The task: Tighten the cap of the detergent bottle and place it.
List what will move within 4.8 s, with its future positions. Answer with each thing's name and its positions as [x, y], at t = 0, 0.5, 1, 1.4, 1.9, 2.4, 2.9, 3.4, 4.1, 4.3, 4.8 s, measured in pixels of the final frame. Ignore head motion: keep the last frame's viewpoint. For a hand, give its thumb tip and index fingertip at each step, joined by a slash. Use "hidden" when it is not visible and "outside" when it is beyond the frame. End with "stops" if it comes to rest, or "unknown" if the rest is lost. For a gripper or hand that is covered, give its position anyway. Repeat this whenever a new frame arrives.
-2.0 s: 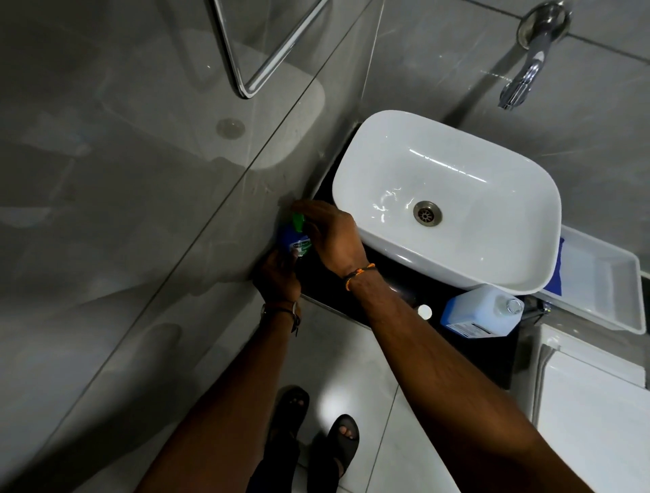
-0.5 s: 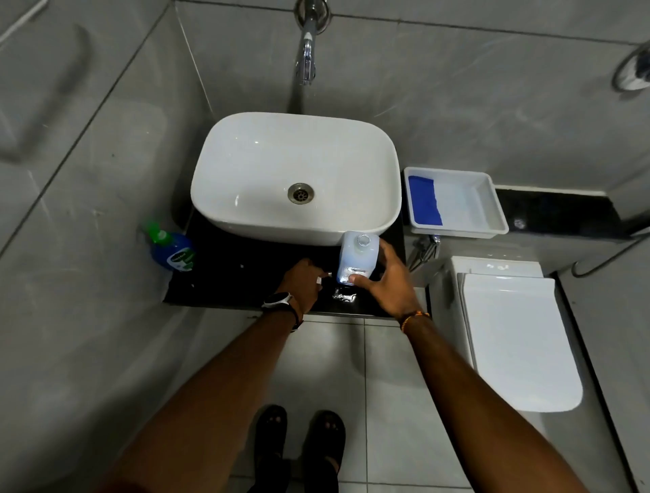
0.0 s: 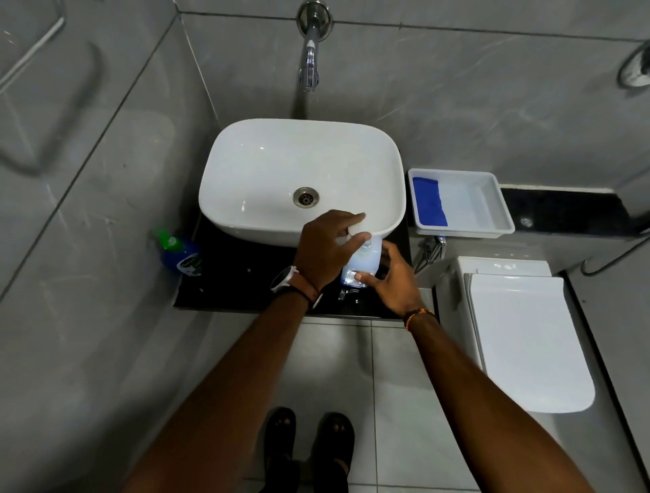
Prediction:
translucent detergent bottle: [364, 261] [365, 262] [367, 261] [366, 261] [366, 263] [368, 263] [367, 262] [421, 257] [492, 198] [494, 190] [483, 184]
white bottle cap: [356, 229] [361, 236] [365, 242] [362, 236] [364, 241] [366, 241] [365, 243] [435, 237] [506, 175] [505, 169] [495, 167]
left hand: [365, 234]/[360, 218] [376, 245]/[367, 231] [360, 255]/[376, 233] [372, 247]/[372, 229] [368, 251]/[367, 234] [366, 252]/[378, 236] [372, 249]/[374, 235] [380, 265]/[374, 263] [420, 291]/[403, 256] stops
right hand: [354, 276]/[373, 243] [352, 275]/[369, 242] [355, 275]/[369, 241] [352, 275]/[369, 241] [355, 276]/[370, 241] [356, 275]/[372, 242] [355, 276]/[369, 240] [416, 273]/[432, 238] [486, 213]/[503, 190] [490, 206]/[505, 184] [479, 195]/[493, 178]

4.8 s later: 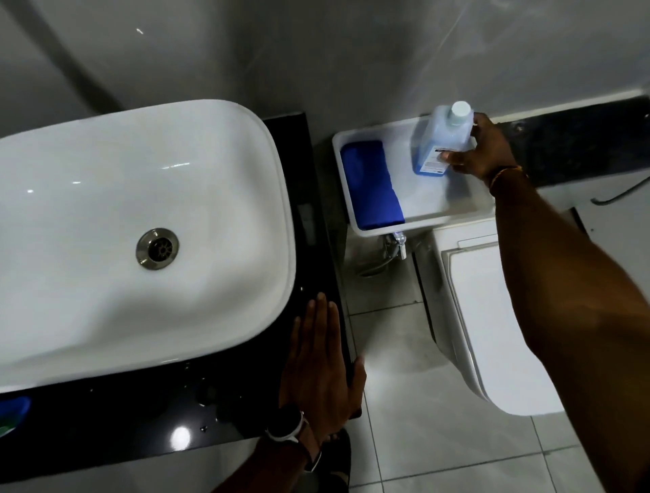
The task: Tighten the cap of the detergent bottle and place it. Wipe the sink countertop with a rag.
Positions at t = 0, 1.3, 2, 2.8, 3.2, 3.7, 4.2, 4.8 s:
translucent detergent bottle: [444, 141] [441, 123] stops
white bottle cap: [460, 110] [456, 90] stops
blue rag: [371, 184] [362, 172] [396, 177] [281, 376] [272, 368] [116, 406] [54, 451] [74, 436]
left hand: [359, 360]/[329, 307] [362, 360]/[330, 306] [365, 356]/[329, 304] [216, 478]/[179, 418] outside/[162, 441] outside/[60, 464] outside/[2, 492] outside/[29, 485]
right hand: [441, 159]/[460, 125] [356, 200]/[355, 174] [410, 179]/[405, 150] [270, 415]/[281, 365] [258, 402]/[269, 356] [130, 461]/[115, 419] [108, 491]/[60, 463] [121, 486]/[75, 444]

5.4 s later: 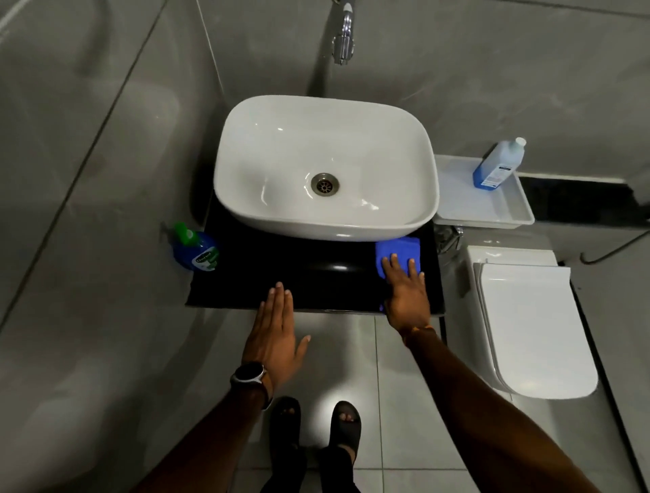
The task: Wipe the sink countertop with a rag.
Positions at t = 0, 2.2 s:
blue rag: [398, 260] [447, 179]
left hand: [308, 336]/[284, 293] [450, 312]/[434, 279]
right hand: [392, 298]/[387, 259] [445, 183]/[443, 172]

